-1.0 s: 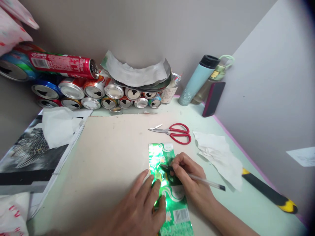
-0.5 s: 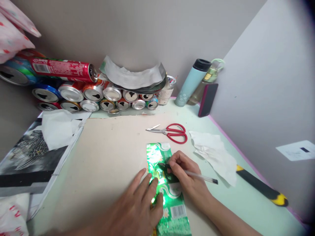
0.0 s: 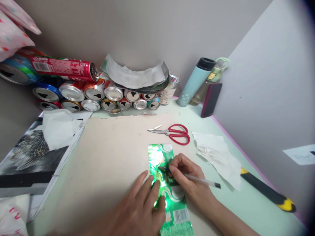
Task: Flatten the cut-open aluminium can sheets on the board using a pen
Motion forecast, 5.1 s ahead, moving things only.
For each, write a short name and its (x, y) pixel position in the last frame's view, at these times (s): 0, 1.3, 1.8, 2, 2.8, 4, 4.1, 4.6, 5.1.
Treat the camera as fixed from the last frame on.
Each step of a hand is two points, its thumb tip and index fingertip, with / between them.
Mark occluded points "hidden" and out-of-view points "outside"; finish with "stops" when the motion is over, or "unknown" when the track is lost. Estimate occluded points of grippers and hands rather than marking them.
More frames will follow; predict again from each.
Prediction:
green aluminium can sheet: (168, 189) (168, 188) (155, 195) stops
clear ballpoint pen: (189, 177) (191, 177) (195, 179) (193, 180) (189, 179) stops
left hand: (162, 224)/(164, 199) (161, 214)/(162, 198) (158, 204)/(160, 192) (161, 211)/(160, 192) (163, 220)/(161, 191) (159, 205)/(160, 190) (159, 204)/(160, 190) (160, 208)/(160, 191) (163, 218)/(160, 192)

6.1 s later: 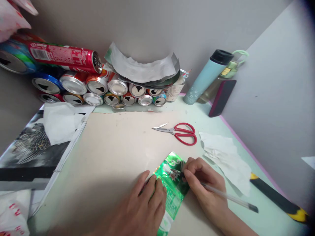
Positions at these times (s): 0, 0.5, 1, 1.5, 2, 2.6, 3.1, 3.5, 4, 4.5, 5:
clear ballpoint pen: (215, 191) (207, 193) (203, 197) (197, 193) (195, 193) (193, 194) (196, 192) (197, 187) (188, 190) (211, 194) (199, 187)
left hand: (167, 219)/(165, 191) (166, 215)/(164, 192) (160, 210)/(164, 191) (161, 208)/(163, 191) (163, 212)/(163, 191) (166, 217)/(163, 191) (165, 221)/(164, 192) (166, 219)/(163, 189) (164, 222)/(169, 214) (162, 217)/(166, 203) (163, 216)/(165, 202)
right hand: (186, 167)/(192, 181) (178, 171)/(185, 185) (176, 176)/(183, 188) (173, 173)/(179, 184) (171, 174)/(177, 185) (170, 177)/(176, 186) (172, 173)/(179, 184) (172, 174)/(177, 179) (169, 174)/(160, 163) (183, 171)/(170, 169) (171, 174)/(178, 182)

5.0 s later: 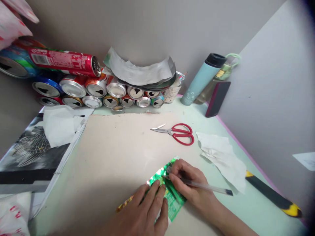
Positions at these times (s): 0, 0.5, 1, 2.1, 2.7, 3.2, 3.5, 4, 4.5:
right hand: (169, 173)/(176, 181) (169, 173)/(174, 182) (168, 175)/(174, 183) (166, 175)/(172, 182) (165, 175)/(172, 182) (165, 176)/(171, 183) stops

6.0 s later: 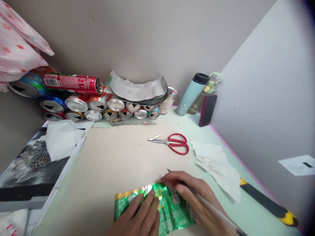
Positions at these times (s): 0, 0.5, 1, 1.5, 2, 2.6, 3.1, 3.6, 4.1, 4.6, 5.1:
green aluminium can sheet: (154, 210) (150, 197) (155, 196) (150, 194) (153, 201) (152, 203) stops
clear ballpoint pen: (203, 200) (190, 211) (212, 203) (194, 207) (197, 203) (186, 208) (186, 209) (185, 208) (184, 206) stops
left hand: (154, 226)/(158, 213) (145, 205)/(147, 192) (154, 229)/(159, 196) (153, 214)/(156, 201) (147, 225)/(155, 210) (147, 225)/(154, 209) (148, 224)/(154, 209) (148, 225)/(155, 209) (148, 226)/(155, 209) (148, 224)/(155, 208) (146, 228)/(155, 209)
right hand: (174, 182)/(163, 182) (166, 195)/(158, 192) (186, 194)/(169, 207) (169, 199)/(159, 188) (169, 189)/(163, 198) (162, 196)/(170, 205) (161, 198)/(169, 206) (161, 197)/(169, 205) (159, 197)/(167, 205) stops

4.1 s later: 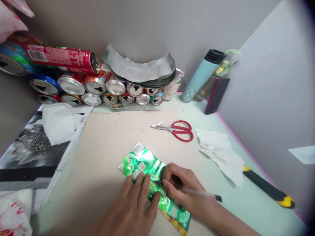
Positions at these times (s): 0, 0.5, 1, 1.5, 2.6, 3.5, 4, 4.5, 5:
clear ballpoint pen: (188, 190) (188, 190) (186, 190) (186, 190) (185, 189) (184, 191) (183, 191) stops
left hand: (151, 206)/(157, 192) (151, 204)/(157, 190) (149, 207)/(158, 192) (149, 210)/(158, 192) (150, 213)/(158, 191) (150, 212)/(157, 193) (148, 204)/(155, 191) (140, 212)/(157, 194) (144, 210)/(156, 191)

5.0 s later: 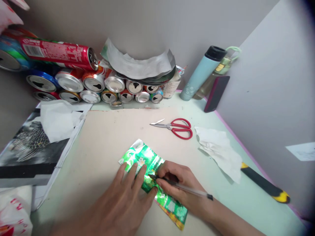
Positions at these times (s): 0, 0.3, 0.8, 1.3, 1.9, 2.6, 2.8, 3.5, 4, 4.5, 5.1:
green aluminium can sheet: (153, 182) (153, 182) (152, 181) (153, 181) (155, 175) (154, 166) (154, 163) (159, 182) (150, 182) (150, 185) (151, 195)
clear ballpoint pen: (180, 187) (180, 186) (180, 186) (186, 186) (205, 176) (180, 188) (193, 191) (210, 170) (184, 189) (182, 188) (194, 182)
left hand: (143, 206)/(155, 187) (143, 205)/(155, 187) (140, 204)/(155, 188) (128, 201)/(156, 189) (139, 190)/(153, 176) (137, 179)/(150, 160) (140, 172)/(151, 162) (144, 171)/(150, 163) (138, 172)/(141, 163) (149, 199)/(159, 185) (152, 207)/(157, 191)
right hand: (156, 179)/(164, 185) (157, 180)/(164, 184) (158, 178)/(164, 183) (162, 176)/(169, 184) (180, 168)/(172, 166) (169, 200)/(159, 166) (182, 181)/(168, 165) (190, 156)/(188, 150) (170, 178)/(162, 172) (168, 178)/(160, 172) (169, 176)/(171, 181)

